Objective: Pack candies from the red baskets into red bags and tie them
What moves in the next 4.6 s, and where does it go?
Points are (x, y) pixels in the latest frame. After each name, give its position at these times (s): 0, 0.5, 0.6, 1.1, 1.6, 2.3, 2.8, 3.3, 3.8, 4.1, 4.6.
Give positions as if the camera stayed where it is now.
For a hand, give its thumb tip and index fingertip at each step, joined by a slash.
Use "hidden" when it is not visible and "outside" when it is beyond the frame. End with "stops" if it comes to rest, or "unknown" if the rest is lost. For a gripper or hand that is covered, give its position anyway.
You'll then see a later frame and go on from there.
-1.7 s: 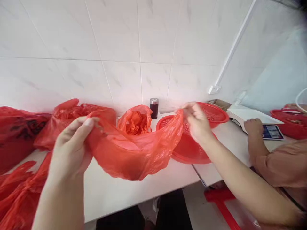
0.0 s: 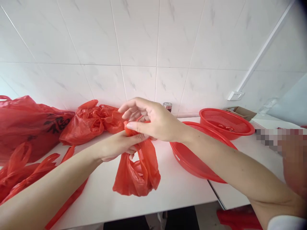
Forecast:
red plastic bag with candies: (137, 167) (135, 158) (139, 153) (135, 170) (139, 168) (137, 170) (136, 167) (136, 165) (135, 167) (135, 166) (142, 164)
right hand: (134, 126)/(124, 120) (146, 143)/(143, 138) (148, 131)/(141, 128) (145, 139)/(141, 141) (152, 141)/(155, 146) (148, 154)/(151, 156) (147, 153)/(148, 153) (148, 151)/(149, 151) (150, 150)/(151, 149) (152, 148)/(153, 148) (153, 147)/(154, 148)

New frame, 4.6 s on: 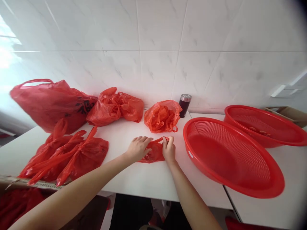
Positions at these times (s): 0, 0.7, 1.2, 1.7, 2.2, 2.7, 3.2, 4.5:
red plastic bag with candies: (153, 152) (100, 158) (107, 150) stops
red plastic colander basket: (264, 127) (264, 127) (264, 127) (274, 123) (287, 118) (255, 133) (226, 146) (237, 139)
handful of wrapped candies: hidden hidden hidden (290, 128) (285, 124) (257, 141) (233, 157) hidden
red and gold wrapped candy: hidden hidden hidden hidden (251, 129) (231, 146) (211, 162) hidden
red bag stuffed with spare bags: (163, 117) (163, 117) (163, 117) (163, 117) (163, 117) (163, 117) (166, 117) (158, 124)
left hand: (150, 147)/(152, 140) (96, 147)/(95, 142) (138, 164)/(140, 162) (183, 162)/(179, 158) (227, 164)/(218, 156) (168, 130)/(171, 127) (161, 102)/(160, 102) (154, 128)/(156, 121)
right hand: (165, 138)/(166, 140) (164, 140)/(167, 137) (210, 152)/(208, 146) unknown

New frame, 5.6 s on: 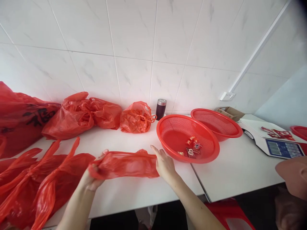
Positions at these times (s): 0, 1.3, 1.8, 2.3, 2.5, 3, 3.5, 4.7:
red plastic bag: (126, 165) (111, 156) (144, 182) (156, 194) (160, 196) (160, 180) (151, 183) (159, 183)
handful of wrapped candies: (193, 147) (193, 147) (193, 147) (191, 152) (191, 144) (152, 161) (142, 178) (149, 180)
right hand: (161, 160)/(152, 147) (168, 164)/(163, 148) (172, 148)/(165, 142) (190, 153)/(187, 146) (190, 143)/(188, 138) (156, 159)/(154, 155) (152, 169)/(150, 164) (184, 158)/(179, 156)

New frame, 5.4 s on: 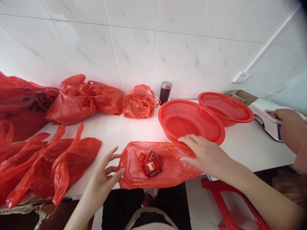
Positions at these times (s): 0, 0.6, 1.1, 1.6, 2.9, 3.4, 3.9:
red plastic bag: (158, 166) (154, 146) (145, 155) (129, 166) (132, 154) (135, 156) (136, 146)
left hand: (125, 168)/(119, 151) (114, 112)/(115, 96) (107, 104)/(117, 105) (130, 115)/(134, 124) (103, 160)/(107, 169) (129, 139)/(129, 144) (128, 136)/(126, 137)
right hand: (183, 154)/(179, 141) (201, 102)/(200, 95) (176, 102)/(176, 95) (121, 117)/(119, 108) (150, 126)/(153, 132) (145, 139)/(144, 139) (150, 133)/(146, 129)

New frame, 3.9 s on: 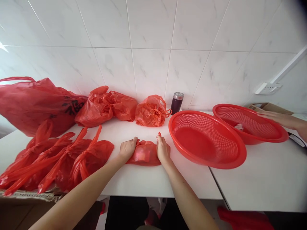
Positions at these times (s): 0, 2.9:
left hand: (138, 142)/(136, 143) outside

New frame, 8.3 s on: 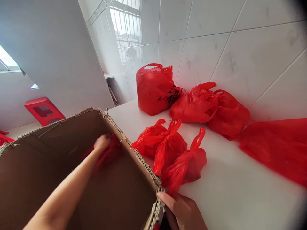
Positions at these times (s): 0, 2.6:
tied red candy bag: (106, 155) (99, 167)
tied red candy bag: (150, 139) (107, 153)
left hand: (113, 134)/(111, 132) (113, 127)/(111, 125)

